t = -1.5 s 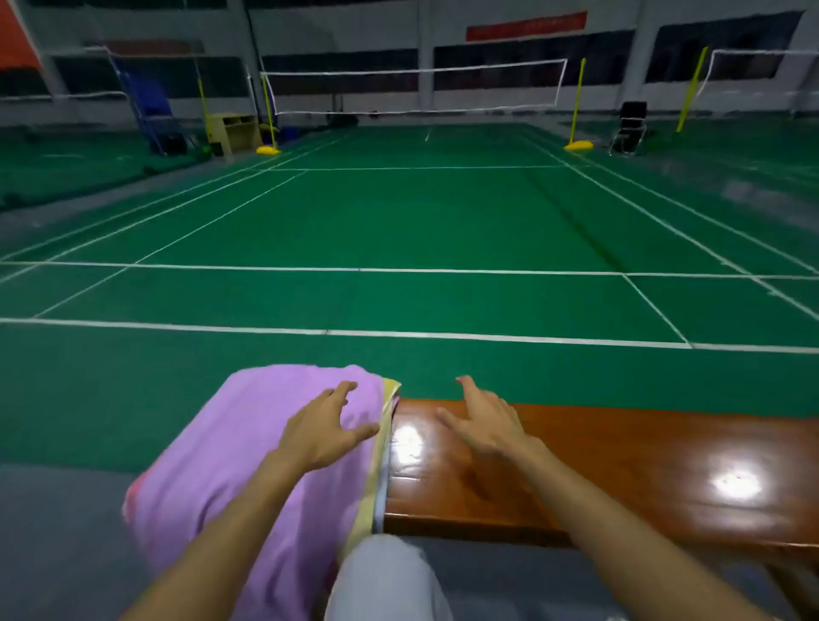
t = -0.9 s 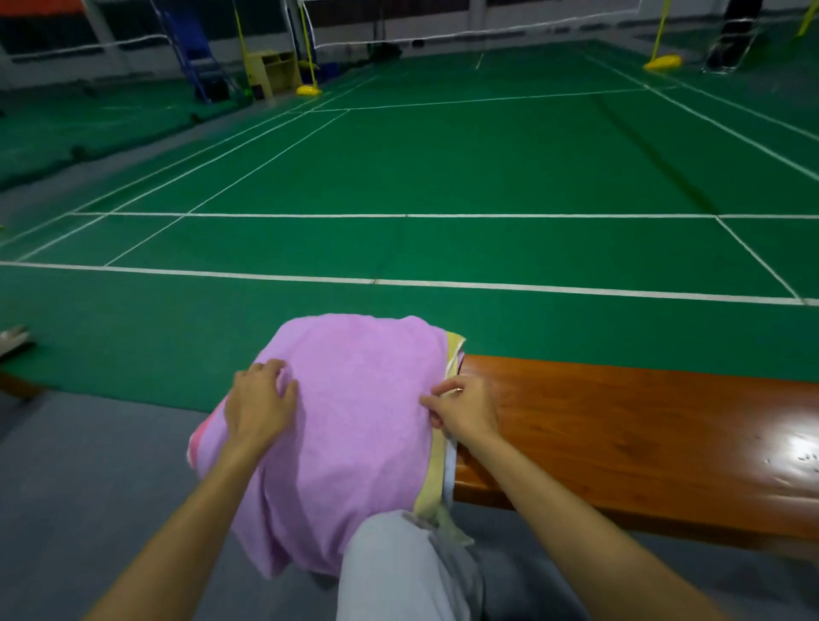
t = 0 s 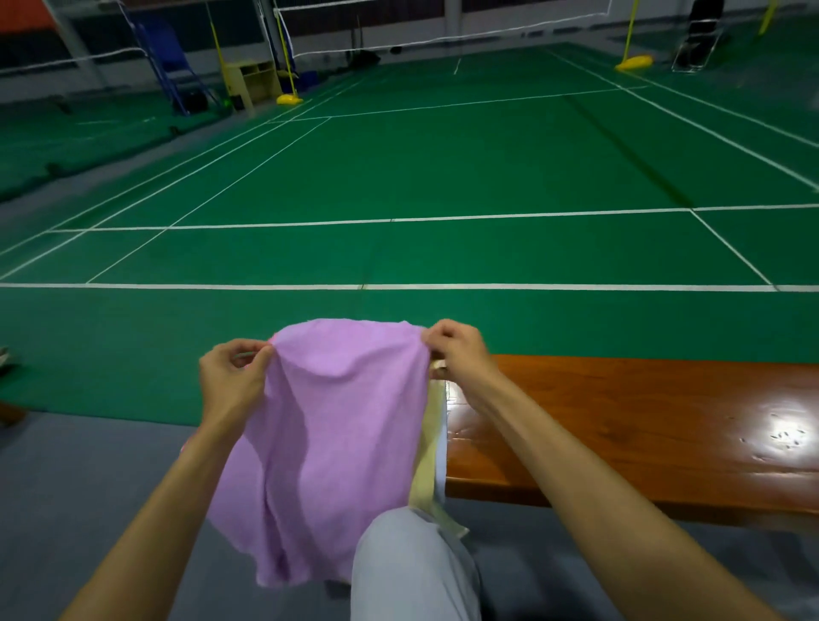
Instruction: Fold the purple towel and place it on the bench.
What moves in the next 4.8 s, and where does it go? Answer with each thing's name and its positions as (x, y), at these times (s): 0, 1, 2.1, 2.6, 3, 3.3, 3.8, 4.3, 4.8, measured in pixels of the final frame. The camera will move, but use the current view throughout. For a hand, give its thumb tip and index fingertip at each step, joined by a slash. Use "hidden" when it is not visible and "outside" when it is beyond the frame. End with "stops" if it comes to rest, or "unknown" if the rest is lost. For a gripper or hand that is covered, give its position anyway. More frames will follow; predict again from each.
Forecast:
purple towel: (335, 442) (477, 409) (687, 257) (659, 274) (632, 262) (621, 214) (619, 403) (592, 452) (581, 433)
left hand: (272, 350)/(273, 348) (413, 353)/(408, 364) (463, 186)/(461, 192) (489, 198)/(487, 189) (476, 189)/(470, 182) (478, 176)/(464, 176) (467, 406)/(476, 402) (471, 523)/(464, 504) (562, 405)/(554, 370)
right hand: (422, 336)/(427, 348) (612, 322)/(610, 330) outside/(734, 182) outside/(817, 143) (789, 122)/(788, 117) (807, 132)/(801, 133) (772, 394)/(785, 413) (754, 555)/(775, 555) (593, 410)/(585, 374)

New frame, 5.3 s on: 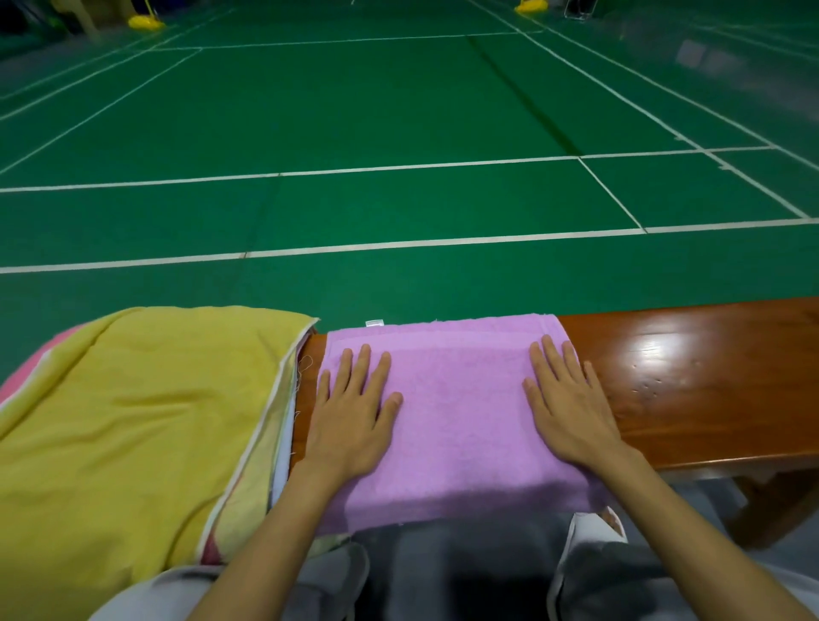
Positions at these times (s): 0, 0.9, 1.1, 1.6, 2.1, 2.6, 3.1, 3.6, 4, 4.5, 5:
purple towel: (454, 420) (459, 415) (461, 418) (464, 391) (460, 320) (462, 393) (457, 393) (457, 393) (471, 390) (481, 385) (417, 398)
left hand: (397, 390)/(385, 349) (350, 369)/(341, 371) (356, 374)/(347, 330) (333, 331)/(326, 332) (321, 343)/(328, 324) (335, 424)/(349, 410) (428, 388)/(415, 344) (417, 386)/(400, 340) (479, 413)/(464, 363) (465, 339)/(462, 324) (425, 354)/(421, 344)
right hand: (529, 379)/(536, 340) (555, 358)/(557, 359) (577, 353)/(569, 305) (607, 318)/(594, 318) (618, 325)/(610, 296) (592, 382)/(596, 397) (478, 383)/(476, 339) (522, 363)/(547, 317) (550, 359)/(575, 374) (526, 338)/(534, 258) (433, 393)/(409, 301)

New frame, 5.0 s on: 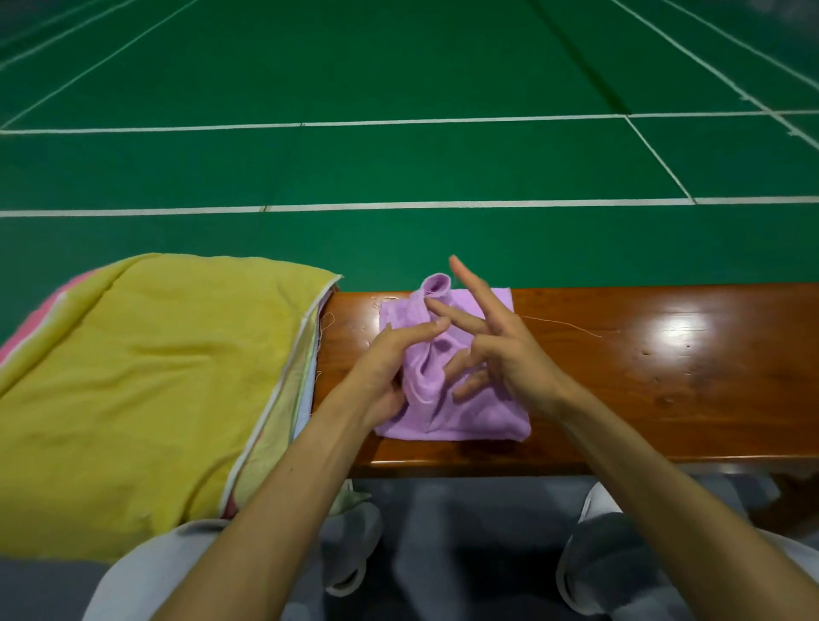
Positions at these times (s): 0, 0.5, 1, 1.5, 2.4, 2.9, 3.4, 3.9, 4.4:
purple towel: (448, 369) (449, 367) (460, 366) (450, 365) (461, 387) (465, 352) (473, 349) (459, 353) (463, 352)
left hand: (460, 322)/(453, 311) (408, 324)/(408, 320) (472, 353)/(483, 309) (432, 357)/(401, 306) (407, 445)/(419, 426) (418, 315)/(409, 335) (441, 315)/(425, 282) (430, 347)/(418, 312) (398, 319)/(364, 343)
right hand: (466, 364)/(446, 261) (497, 373)/(483, 278) (487, 346)/(489, 289) (472, 364)/(481, 308) (529, 460)/(509, 433) (514, 320)/(529, 348) (513, 314)/(522, 291) (494, 350)/(492, 312) (530, 328)/(541, 301)

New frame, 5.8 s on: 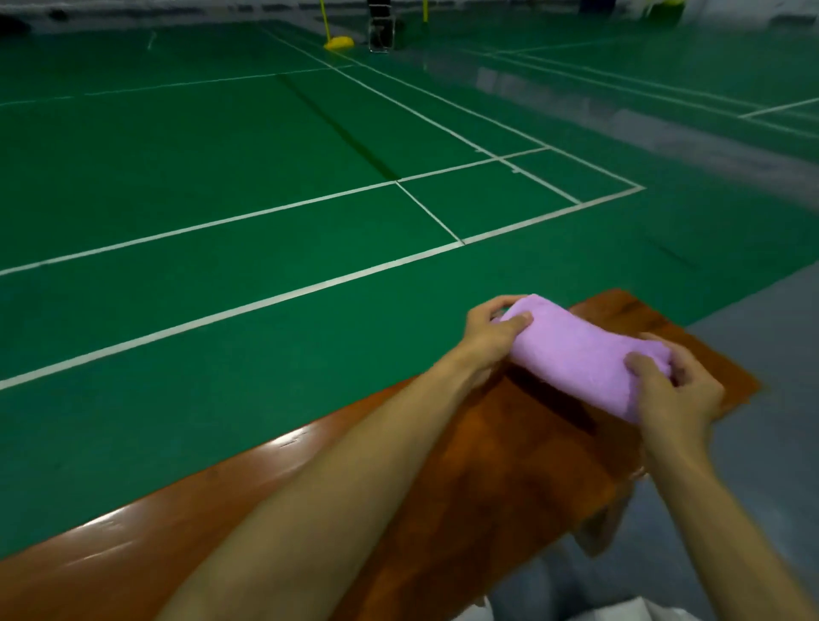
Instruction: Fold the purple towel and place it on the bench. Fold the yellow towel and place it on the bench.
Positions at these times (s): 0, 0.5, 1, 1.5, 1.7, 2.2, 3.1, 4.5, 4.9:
purple towel: (586, 359) (642, 355) (646, 380) hidden hidden hidden hidden hidden hidden
left hand: (523, 326)/(525, 313) (569, 357)/(575, 332) (309, 461)/(310, 421) outside outside unknown
right hand: (630, 360)/(637, 337) (671, 367)/(709, 354) (422, 424)/(445, 384) outside outside outside (228, 508)/(253, 448) (241, 548)/(275, 469) (278, 534)/(301, 547)

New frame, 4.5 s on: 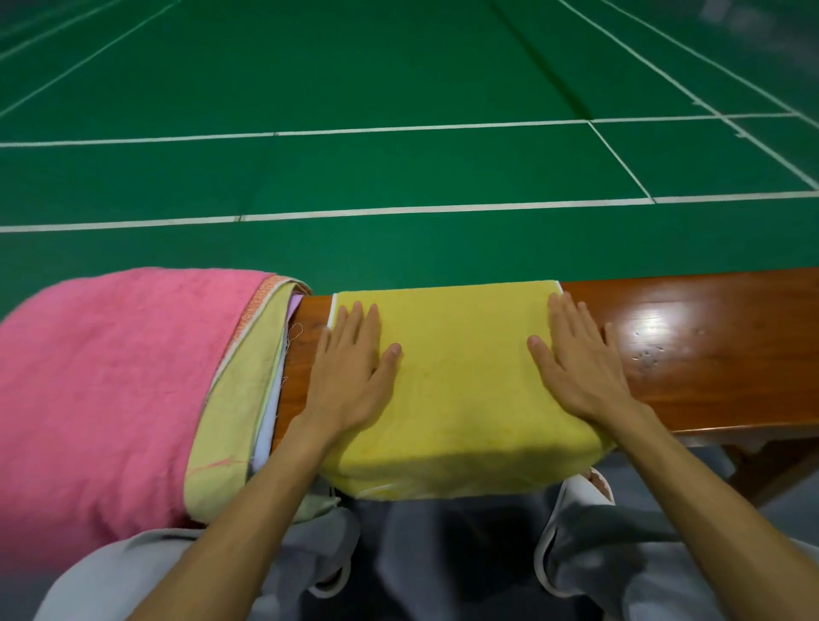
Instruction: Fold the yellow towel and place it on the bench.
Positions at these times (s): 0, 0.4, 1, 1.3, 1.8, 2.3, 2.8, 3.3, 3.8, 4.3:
yellow towel with white trim: (461, 388) (455, 387) (470, 387) (474, 389) (474, 354) (481, 210) (457, 376) (447, 379) stops
left hand: (396, 343)/(371, 307) (342, 354)/(322, 370) (336, 341)/(338, 315) (336, 319)/(330, 309) (333, 276)/(336, 278) (300, 244)/(295, 234) (324, 463)/(320, 461) (375, 312)/(375, 319) (398, 355)/(375, 310) (377, 349)/(344, 308)
right hand: (532, 337)/(555, 299) (554, 340)/(574, 353) (601, 329)/(587, 302) (611, 302)/(601, 299) (600, 240)/(589, 244) (660, 203)/(641, 191) (616, 433)/(611, 436) (546, 337)/(556, 356) (460, 361)/(457, 317) (511, 339)/(523, 298)

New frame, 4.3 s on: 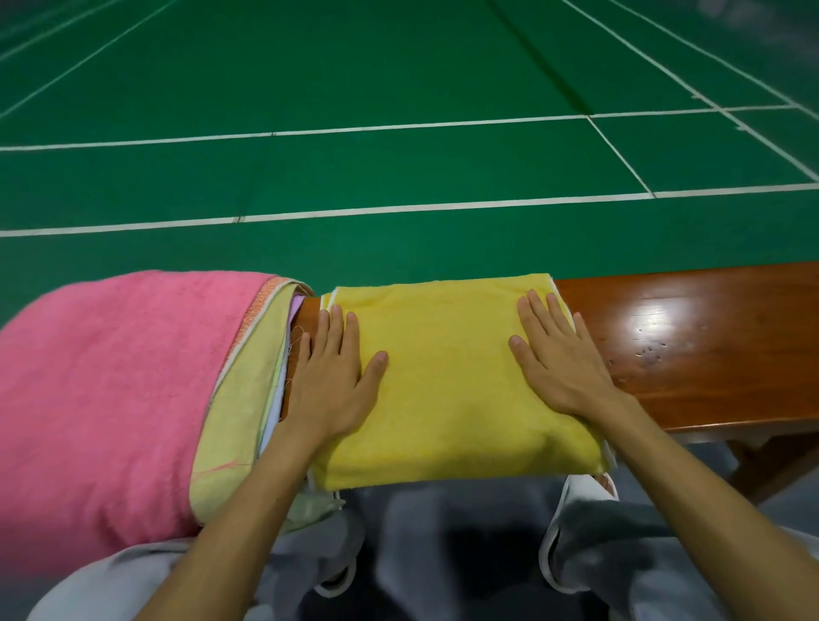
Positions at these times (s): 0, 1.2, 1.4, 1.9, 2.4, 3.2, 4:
yellow towel with white trim: (448, 380) (473, 384) (479, 378) (471, 272) (469, 350) (468, 350) (480, 356)
left hand: (380, 350)/(347, 309) (328, 323)/(335, 298) (327, 314)/(333, 316) (311, 237)/(314, 250) (360, 415)/(345, 407) (438, 349)/(414, 304) (452, 362)/(422, 308)
right hand: (514, 337)/(526, 296) (601, 318)/(582, 290) (612, 313)/(599, 291) (630, 240)/(615, 228) (642, 364)/(612, 365) (512, 336)/(513, 297) (537, 326)/(571, 324)

